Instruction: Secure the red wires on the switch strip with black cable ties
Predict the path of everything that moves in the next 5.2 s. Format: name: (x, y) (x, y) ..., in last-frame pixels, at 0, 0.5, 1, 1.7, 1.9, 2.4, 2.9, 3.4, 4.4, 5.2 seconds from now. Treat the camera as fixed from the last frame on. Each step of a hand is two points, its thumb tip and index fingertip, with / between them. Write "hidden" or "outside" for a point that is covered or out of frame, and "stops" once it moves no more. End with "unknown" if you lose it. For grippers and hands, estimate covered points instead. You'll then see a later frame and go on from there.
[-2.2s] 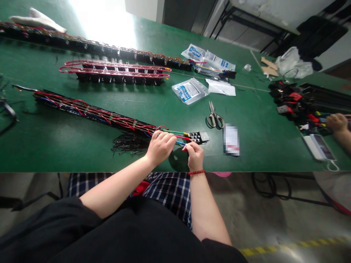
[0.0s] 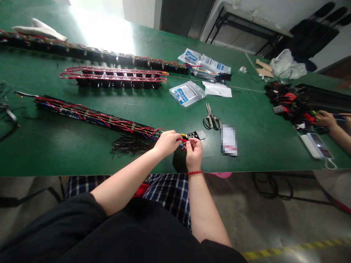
left hand: (181, 140)/(181, 141) (180, 139)/(185, 139) (177, 140)/(187, 141) (181, 140)/(181, 142) (181, 140)/(179, 143) (181, 140)/(176, 143) (179, 139)/(174, 141) (178, 139)/(175, 141) (163, 134)/(164, 137) (163, 133)/(164, 137)

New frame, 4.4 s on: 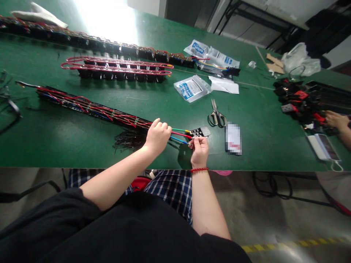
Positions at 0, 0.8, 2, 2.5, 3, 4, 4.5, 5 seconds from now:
left hand: (166, 130)/(167, 133) (167, 129)/(167, 133) (173, 128)/(175, 130) (173, 127)/(175, 129) (176, 127)/(174, 131) (185, 131)/(183, 134) (185, 135)/(182, 139) (184, 132)/(180, 132)
right hand: (196, 136)/(195, 140) (196, 136)/(195, 140) (196, 137)/(194, 139) (197, 138)/(195, 137) (188, 132)/(186, 132) (195, 121)/(191, 122) (197, 120)/(193, 120) (198, 119)/(194, 120)

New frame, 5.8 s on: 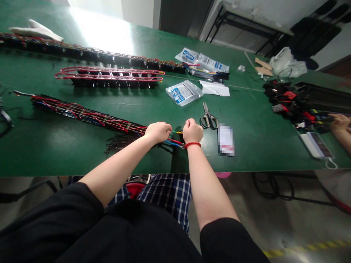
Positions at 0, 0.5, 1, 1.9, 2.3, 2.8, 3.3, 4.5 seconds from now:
left hand: (169, 131)/(171, 132) (176, 132)/(175, 131) (175, 131)/(175, 132) (167, 127)/(168, 129) (167, 127)/(167, 129) (158, 128)/(160, 128) (159, 128)/(161, 127) (176, 141)/(173, 126)
right hand: (189, 122)/(186, 124) (189, 122)/(186, 123) (189, 122)/(186, 124) (187, 123)/(185, 125) (177, 130)/(178, 131) stops

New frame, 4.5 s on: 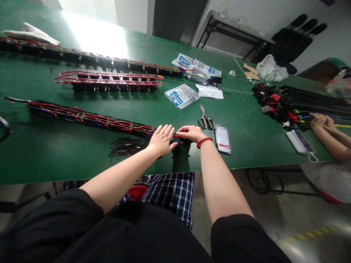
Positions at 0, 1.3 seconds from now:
left hand: (178, 142)/(174, 128) (163, 131)/(163, 127)

